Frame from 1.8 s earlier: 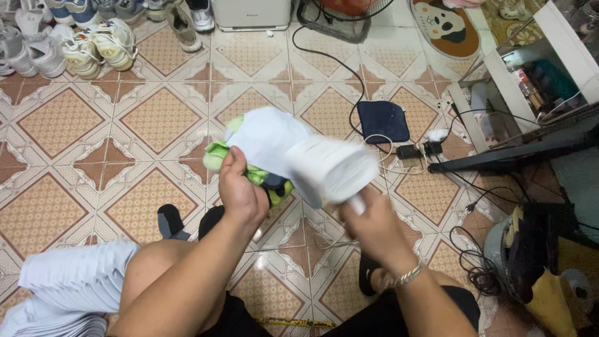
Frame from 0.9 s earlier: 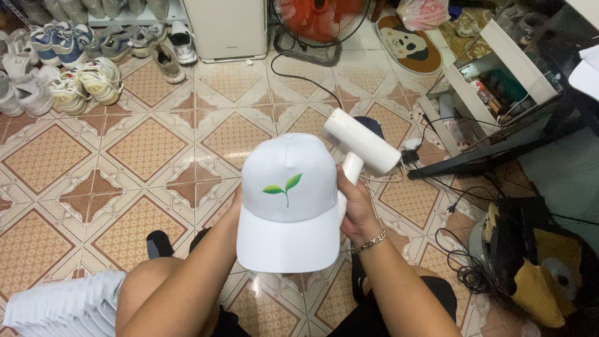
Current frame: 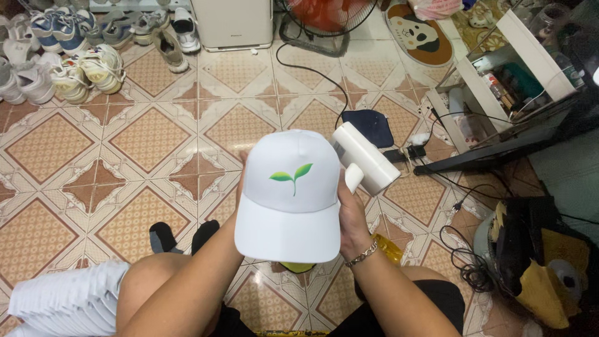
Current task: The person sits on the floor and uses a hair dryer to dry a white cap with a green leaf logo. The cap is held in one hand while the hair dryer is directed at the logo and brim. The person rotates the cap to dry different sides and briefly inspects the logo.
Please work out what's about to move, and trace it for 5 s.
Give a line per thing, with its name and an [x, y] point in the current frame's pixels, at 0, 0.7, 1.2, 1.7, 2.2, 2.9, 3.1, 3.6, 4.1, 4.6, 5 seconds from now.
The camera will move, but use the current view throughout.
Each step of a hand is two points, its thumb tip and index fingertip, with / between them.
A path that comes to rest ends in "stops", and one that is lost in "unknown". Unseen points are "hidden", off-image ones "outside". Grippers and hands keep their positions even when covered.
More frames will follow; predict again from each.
white cap with green leaf logo, stuffed with cloths: [290, 194] [282, 198] [294, 179] [267, 156] [253, 146] [251, 159] [252, 159] [250, 158] [250, 157] [254, 158] [255, 159]
white handheld hair dryer / steamer: [364, 162] [386, 163] [397, 172] [373, 177] [341, 187] [333, 183] [338, 181] [345, 179] [348, 175] [354, 173] [358, 170]
left hand: [239, 152]/[283, 149] [240, 180]/[291, 176] [256, 183]/[301, 179] [258, 168]/[299, 163] [256, 155]/[295, 153] [235, 154]/[267, 147] [233, 155]/[264, 147] [233, 156]/[259, 147] [236, 157]/[258, 148] [239, 158]/[258, 149] [247, 153]/[264, 142]
right hand: [341, 174]/[318, 173] [345, 181]/[340, 176] [350, 181]/[352, 175] [329, 191]/[331, 191] [339, 221]/[338, 207] [323, 216]/[323, 207] [332, 211]/[333, 200] [334, 209]/[331, 199] [338, 205]/[338, 201] stops

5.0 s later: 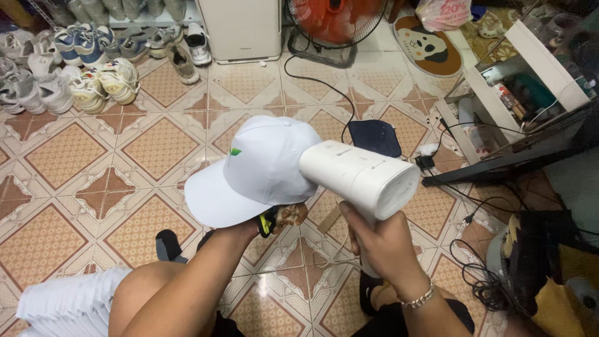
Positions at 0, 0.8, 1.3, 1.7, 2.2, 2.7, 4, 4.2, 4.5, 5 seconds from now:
white cap with green leaf logo, stuffed with cloths: [258, 168] [256, 173] [287, 151] [312, 152] [297, 159] [263, 146] [261, 156] [259, 157] [262, 158] [264, 157]
white handheld hair dryer / steamer: [359, 181] [332, 199] [393, 162] [399, 169] [383, 157] [342, 177] [310, 187] [323, 179] [325, 177] [318, 186]
left hand: [249, 162]/[267, 152] [264, 166]/[280, 159] [277, 176]/[289, 177] [291, 183]/[287, 173] [262, 166]/[288, 165] [235, 161]/[264, 154] [253, 169]/[277, 171] stops
right hand: [342, 215]/[340, 207] [326, 223]/[324, 212] [360, 180]/[362, 183] [368, 174]/[355, 166] [357, 172]/[354, 169] [332, 209]/[330, 206] [306, 211]/[310, 211] [316, 206]/[318, 207] [313, 205]/[317, 211] [312, 210]/[314, 208]

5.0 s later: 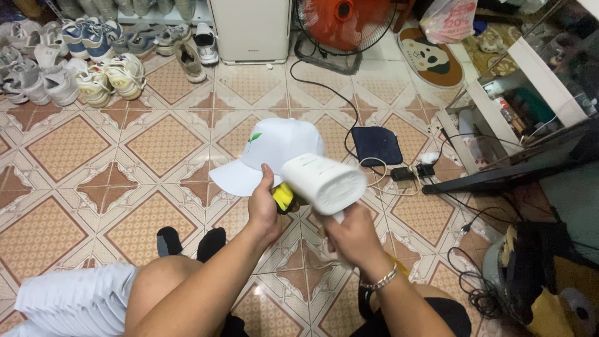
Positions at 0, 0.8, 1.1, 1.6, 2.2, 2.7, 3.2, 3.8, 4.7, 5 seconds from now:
white cap with green leaf logo, stuffed with cloths: [271, 154] [273, 150] [278, 154] [278, 157] [273, 158] [274, 152] [276, 151] [282, 161] [287, 152] [291, 157]
white handheld hair dryer / steamer: [325, 185] [353, 172] [354, 176] [335, 186] [339, 183] [335, 184] [354, 175] [342, 187] [367, 177] [374, 171]
left hand: [263, 164]/[285, 170] [266, 164]/[283, 165] [271, 168]/[283, 165] [280, 169]/[290, 183] [280, 170]/[289, 178] [268, 162]/[282, 163] [267, 166]/[278, 165] [275, 173]/[290, 175] [271, 170]/[284, 166] [276, 174]/[289, 171]
right hand: [318, 208]/[319, 207] [334, 199]/[335, 204] [338, 199]/[338, 200] [338, 218]/[336, 199] [339, 217]/[343, 200] [329, 209]/[334, 202] [335, 200]/[340, 198] [331, 209]/[335, 205] [353, 202]/[351, 198] [358, 191]/[357, 198]

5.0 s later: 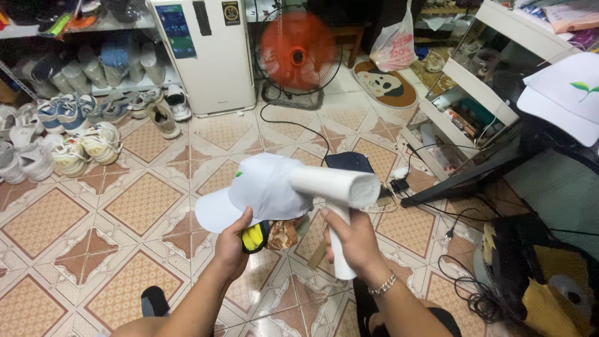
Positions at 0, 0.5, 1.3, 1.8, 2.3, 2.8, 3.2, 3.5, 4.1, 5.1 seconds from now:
white cap with green leaf logo, stuffed with cloths: [259, 190] [254, 186] [254, 187] [254, 188] [254, 188] [253, 188] [253, 190] [253, 190] [248, 187] [285, 191]
white handheld hair dryer / steamer: [335, 192] [329, 193] [333, 193] [331, 195] [338, 191] [333, 197] [327, 201] [323, 203] [318, 204] [359, 183]
right hand: [322, 213]/[325, 220] [317, 216]/[320, 217] [322, 215]/[322, 216] [323, 218]/[323, 212] [329, 215]/[330, 209] [325, 222]/[326, 218] [323, 224]/[323, 220] [318, 228]/[321, 221] [312, 235]/[315, 229] [331, 207]/[330, 198]

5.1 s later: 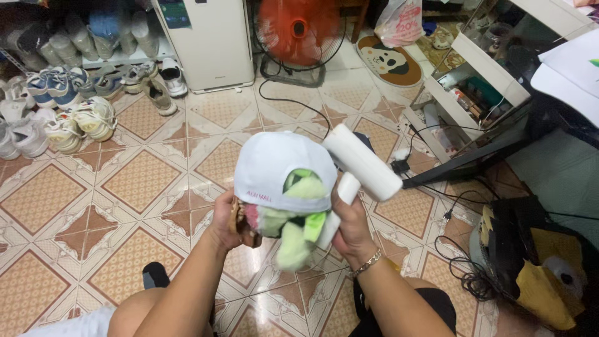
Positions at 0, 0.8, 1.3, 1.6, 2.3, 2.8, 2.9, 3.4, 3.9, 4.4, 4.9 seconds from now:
white cap with green leaf logo, stuffed with cloths: [285, 175] [277, 176] [288, 186] [288, 193] [238, 171] [298, 181] [300, 184] [299, 186] [278, 190] [246, 183] [254, 192]
white handheld hair dryer / steamer: [360, 168] [372, 187] [397, 180] [385, 184] [356, 185] [385, 167] [394, 164] [388, 164] [374, 161] [341, 175] [343, 176]
left hand: [242, 186]/[269, 192] [224, 187]/[260, 179] [244, 238]/[250, 175] [226, 206]/[263, 184] [226, 198]/[229, 189] [264, 248]/[276, 235] [258, 246]/[281, 237] [282, 237]/[290, 219] [230, 228]/[254, 199] [212, 203]/[225, 183] [222, 208]/[241, 188]
right hand: [331, 192]/[331, 183] [314, 213]/[338, 199] [343, 206]/[361, 196] [339, 198]/[351, 193] [327, 195]/[328, 196] [354, 186]/[340, 171] [360, 185]/[346, 171] [359, 183]/[344, 174] [347, 177]/[345, 175] [342, 198]/[344, 192] [339, 201]/[341, 196]

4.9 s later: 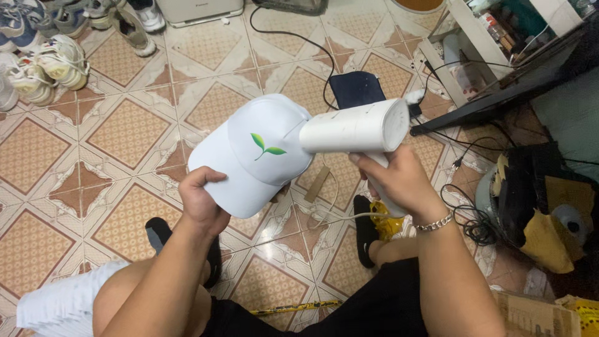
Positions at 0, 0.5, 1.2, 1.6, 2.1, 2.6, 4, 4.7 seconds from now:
white cap with green leaf logo, stuffed with cloths: [255, 153] [252, 156] [252, 160] [253, 149] [249, 145] [256, 152] [245, 141] [247, 140]
white handheld hair dryer / steamer: [357, 133] [339, 147] [343, 140] [368, 123] [346, 127] [332, 132] [298, 159] [309, 155]
left hand: [219, 173]/[239, 148] [218, 176]/[236, 151] [221, 176]/[238, 153] [215, 176]/[233, 147] [232, 179]/[240, 157] [249, 180]/[258, 170] [233, 180]/[239, 149] [240, 180]/[248, 154]
right hand: [353, 162]/[353, 155] [342, 174]/[343, 169] [344, 165]/[345, 160] [357, 145]/[359, 140] [342, 160]/[338, 154] [329, 163]/[327, 161] [291, 191]/[296, 175] [299, 187]/[305, 178]

